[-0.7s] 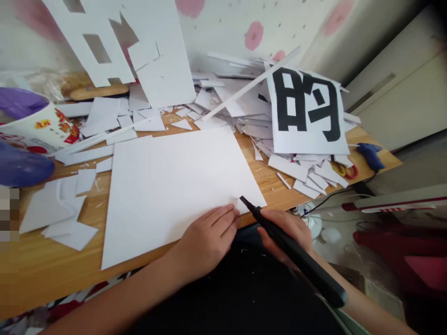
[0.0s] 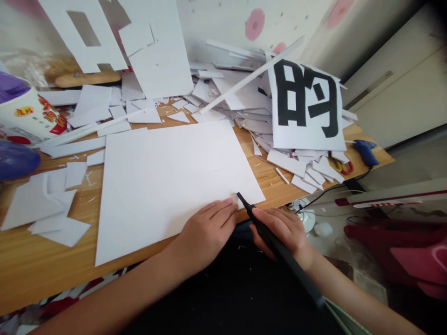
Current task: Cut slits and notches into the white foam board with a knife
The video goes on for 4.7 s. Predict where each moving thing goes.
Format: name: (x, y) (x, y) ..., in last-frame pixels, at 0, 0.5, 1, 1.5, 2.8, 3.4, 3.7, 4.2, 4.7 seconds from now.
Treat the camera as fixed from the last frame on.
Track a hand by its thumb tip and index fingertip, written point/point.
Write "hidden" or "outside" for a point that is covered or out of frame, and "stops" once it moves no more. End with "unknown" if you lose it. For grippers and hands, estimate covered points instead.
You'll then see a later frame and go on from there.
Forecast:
black utility knife: (283, 253) (287, 264) (297, 282) (324, 217) (278, 219) (273, 220) (273, 226) (276, 234) (281, 241)
left hand: (232, 222)/(240, 213) (233, 221)/(240, 213) (235, 221)/(240, 212) (235, 224)/(240, 214) (227, 220)/(232, 208) stops
right hand: (257, 225)/(251, 211) (262, 235)/(256, 222) (268, 246)/(262, 234) (292, 209)/(296, 192) (245, 201)/(243, 190) (243, 203)/(241, 192) (245, 206)/(242, 195) (245, 212)/(245, 201) (251, 218)/(248, 207)

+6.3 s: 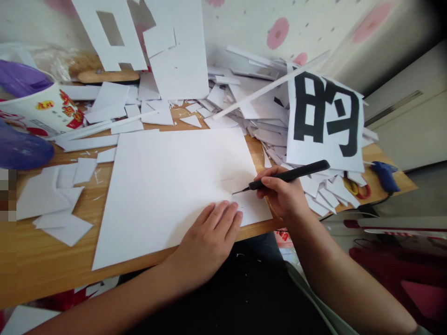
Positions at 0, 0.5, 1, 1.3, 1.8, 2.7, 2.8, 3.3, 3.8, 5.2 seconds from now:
large white foam board: (182, 191) (182, 191) (182, 191) (182, 191) (182, 191) (182, 191) (182, 191) (182, 191) (182, 191) (192, 181)
black utility knife: (285, 177) (285, 176) (284, 176) (285, 177) (284, 177) (287, 176) (290, 175) (312, 176) (316, 178) (296, 203)
left hand: (229, 230)/(241, 214) (229, 229)/(241, 215) (229, 229)/(241, 214) (231, 228)/(241, 215) (232, 228)/(241, 215) (230, 227)/(241, 214) (230, 228)/(241, 214) (229, 228)/(241, 214) (228, 230)/(241, 215) (44, 238)/(29, 206)
right hand: (260, 179)/(264, 179) (260, 180)/(263, 180) (262, 181)/(265, 179) (262, 181)/(265, 179) (262, 183)/(265, 180) (268, 179)/(270, 178) (269, 179)/(272, 178) (285, 178)/(288, 177) (292, 178)/(295, 177) (272, 203)/(272, 193)

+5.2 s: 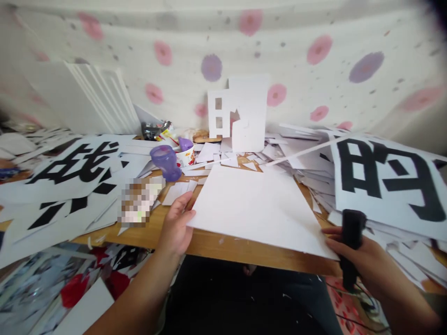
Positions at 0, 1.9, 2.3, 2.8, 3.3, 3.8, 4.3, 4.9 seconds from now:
large white foam board: (254, 203) (252, 136) (257, 138) (254, 143) (233, 143) (228, 143) (227, 139) (235, 136)
black utility knife: (351, 247) (273, 210) (288, 196) (312, 188) (349, 174) (354, 191) (332, 214) (317, 217)
left hand: (198, 209)/(190, 195) (237, 155)/(237, 152) (253, 165)/(253, 159) (261, 171)/(272, 170) (249, 160)/(255, 156) (247, 160)/(252, 155) (248, 161)/(252, 157) (253, 161)/(255, 154)
right hand: (323, 238)/(323, 233) (265, 191)/(270, 189) (271, 184)/(289, 174) (285, 181)/(299, 165) (336, 164)/(328, 162) (332, 190)/(329, 178) (311, 210)/(327, 212) (304, 214)/(308, 221)

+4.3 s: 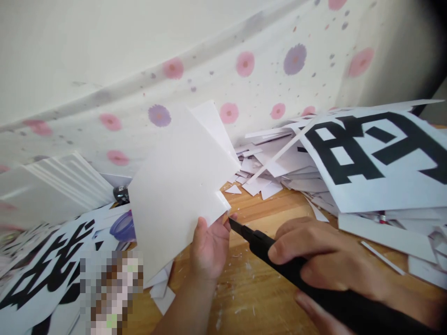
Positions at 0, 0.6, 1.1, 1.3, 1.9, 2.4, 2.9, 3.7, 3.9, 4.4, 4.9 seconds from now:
large white foam board: (178, 191) (188, 182) (196, 179) (192, 178) (190, 172) (206, 177) (191, 174) (196, 171) (194, 176) (190, 179) (190, 179)
black utility knife: (318, 287) (304, 284) (293, 283) (295, 283) (321, 285) (321, 274) (294, 231) (289, 222) (287, 229) (283, 236) (286, 226)
left hand: (201, 214)/(211, 201) (208, 211)/(215, 194) (209, 210)/(217, 192) (212, 213)/(215, 194) (212, 216)/(212, 204) (213, 219)/(215, 199) (216, 217)/(217, 198) (230, 226)/(241, 230) (228, 223)/(239, 224) (225, 223)/(239, 220) (222, 220)/(235, 217)
right hand: (289, 278)/(305, 291) (286, 282)/(293, 302) (281, 294)/(290, 304) (284, 297)/(296, 307) (290, 269)/(301, 293) (298, 266)/(305, 274) (260, 223)/(254, 219) (259, 224)/(255, 233) (260, 217)/(257, 224) (255, 221)/(245, 222) (258, 216)/(261, 222)

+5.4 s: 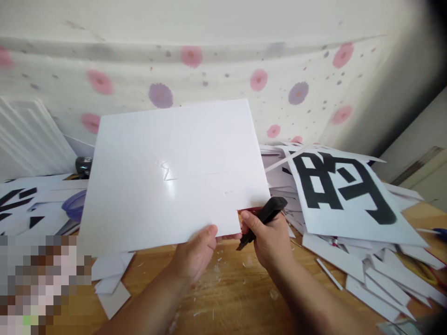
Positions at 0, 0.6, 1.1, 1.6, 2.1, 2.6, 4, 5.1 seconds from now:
large white foam board: (176, 173) (182, 176) (180, 176) (179, 173) (178, 171) (169, 159) (192, 173) (188, 169)
black utility knife: (263, 220) (268, 217) (267, 218) (282, 215) (282, 214) (286, 210) (265, 251) (260, 275)
left hand: (218, 222)/(232, 209) (224, 226)/(241, 223) (220, 222)/(239, 224) (210, 219)/(228, 219) (210, 219)/(227, 222) (197, 212)/(205, 197) (184, 213)/(182, 198) (179, 214)/(176, 196)
right hand: (241, 212)/(242, 216) (243, 212)/(247, 222) (242, 218)/(245, 220) (261, 207)/(262, 205) (260, 209)/(263, 211) (266, 204)/(268, 207) (238, 242)/(239, 229) (237, 256)/(230, 248)

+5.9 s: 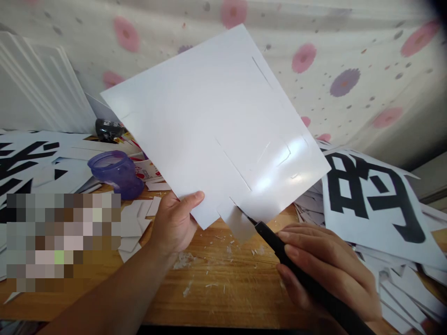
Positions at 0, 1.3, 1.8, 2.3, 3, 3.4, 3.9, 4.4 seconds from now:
large white foam board: (218, 132) (221, 143) (251, 153) (274, 163) (271, 156) (265, 155) (261, 151) (251, 130)
black utility knife: (307, 284) (292, 216) (260, 229) (261, 234) (262, 244) (262, 245) (262, 243) (290, 223)
left hand: (205, 189)/(197, 169) (203, 191)/(199, 172) (211, 199)/(212, 182) (234, 207)/(247, 207) (231, 202)/(244, 197) (229, 201)/(242, 195) (226, 202)/(235, 192) (217, 198)/(223, 188)
right hand: (280, 259)/(282, 255) (261, 211)/(271, 218) (251, 206)/(259, 218) unknown

